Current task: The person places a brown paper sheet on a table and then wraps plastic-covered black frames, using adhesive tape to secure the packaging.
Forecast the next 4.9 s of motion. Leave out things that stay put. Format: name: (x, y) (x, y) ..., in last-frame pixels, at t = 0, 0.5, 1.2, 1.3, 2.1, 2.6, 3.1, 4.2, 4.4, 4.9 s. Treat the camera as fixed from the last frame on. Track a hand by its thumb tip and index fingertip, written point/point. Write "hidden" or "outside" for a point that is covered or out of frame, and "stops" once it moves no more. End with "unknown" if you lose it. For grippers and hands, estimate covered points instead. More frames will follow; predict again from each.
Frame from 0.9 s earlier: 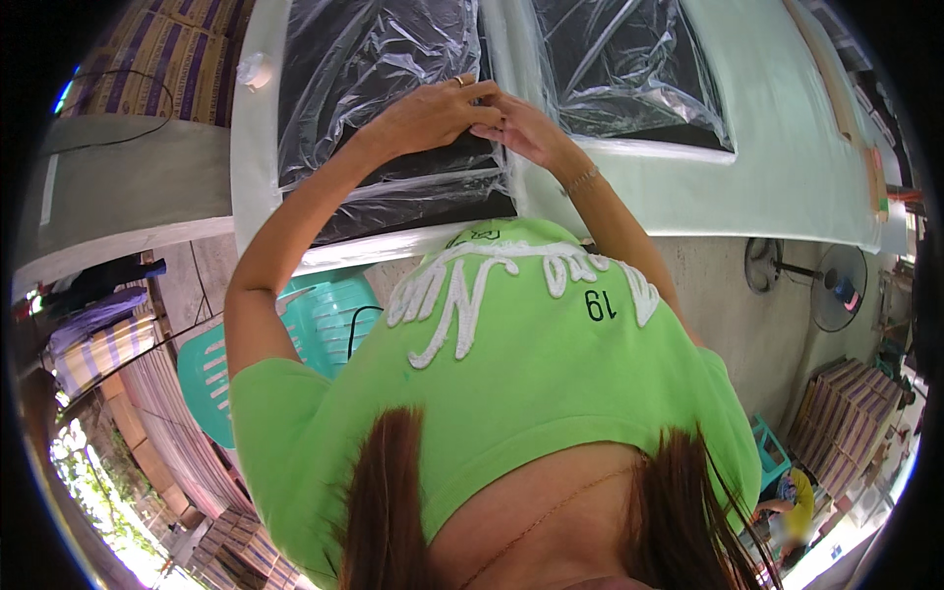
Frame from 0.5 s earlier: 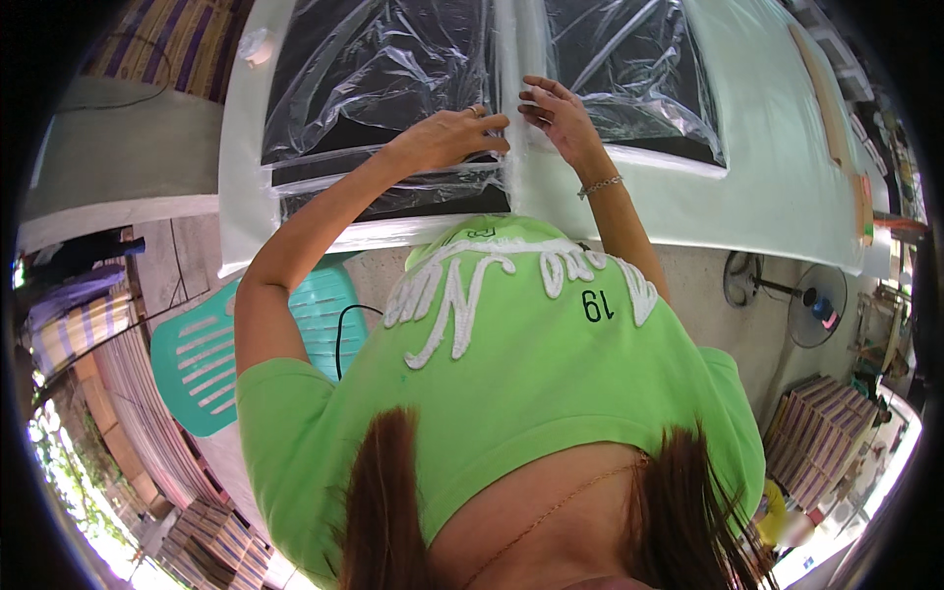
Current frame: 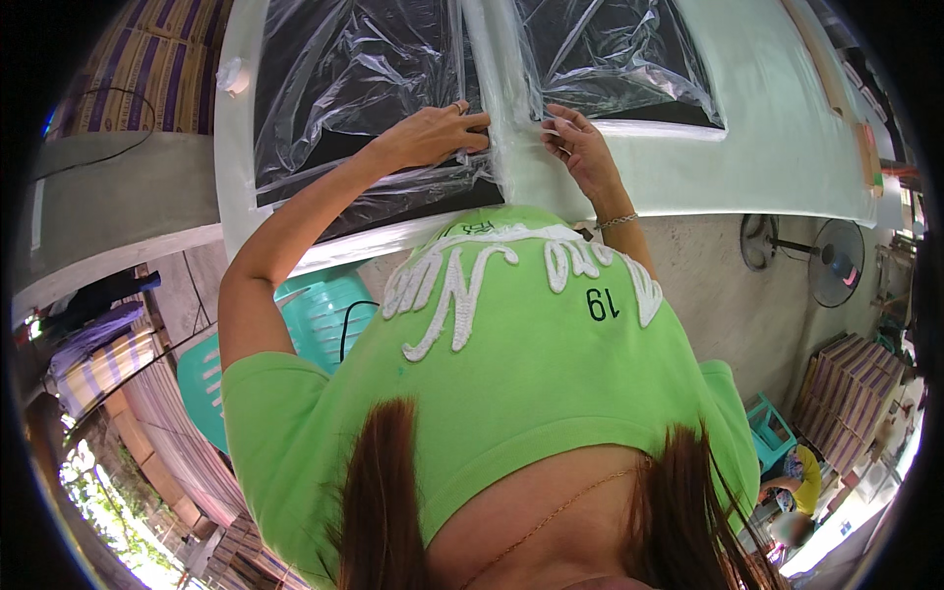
plastic-covered black frame: (369, 77) (362, 90) (388, 96) (411, 89) (742, 30) (691, 6) (627, 21) (618, 20) (615, 23) (609, 28)
left hand: (456, 141)/(473, 143) (439, 174)/(465, 154) (451, 175)/(448, 125) (366, 109)/(333, 78) (624, 44)/(583, 11) (557, 134)/(522, 121) (526, 40)/(499, 31) (540, 124)/(538, 78) (538, 124)/(538, 80) (540, 113)/(539, 78)
right hand: (559, 120)/(550, 111) (480, 117)/(470, 106) (482, 59)/(476, 43) (498, 44)/(492, 18) (781, 147)/(791, 130) (726, 136)/(732, 126) (712, 62)/(710, 56) (708, 133)/(706, 90) (705, 134)/(703, 92) (708, 135)/(715, 95)

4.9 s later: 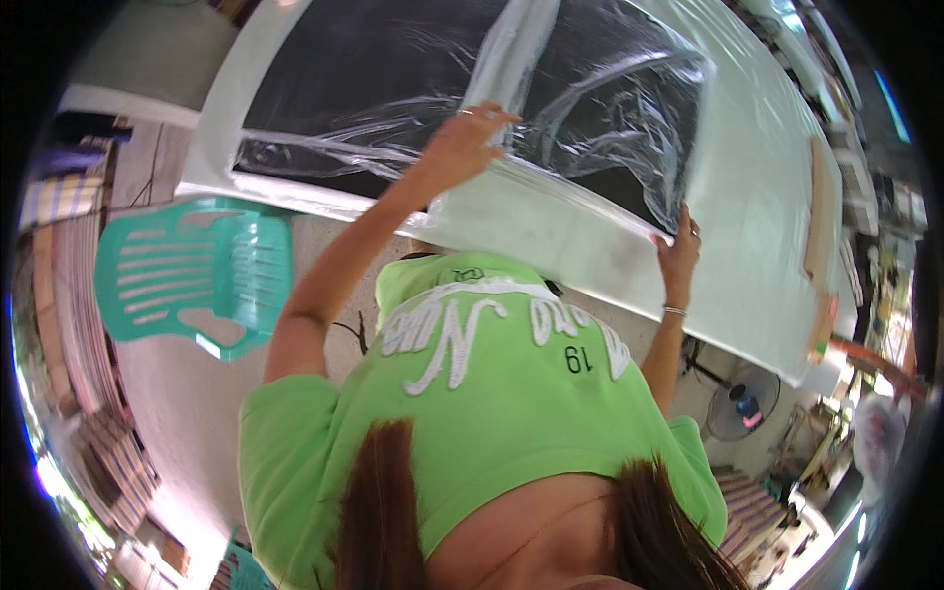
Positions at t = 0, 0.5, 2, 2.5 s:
plastic-covered black frame: (608, 100) (587, 116) stops
left hand: (491, 149)/(506, 118) (235, 462)/(274, 486) (399, 160)/(410, 141) (317, 101)/(311, 86)
right hand: (655, 233)/(679, 198) (475, 212)/(477, 183) (457, 174)/(453, 166) (456, 161)/(458, 154)

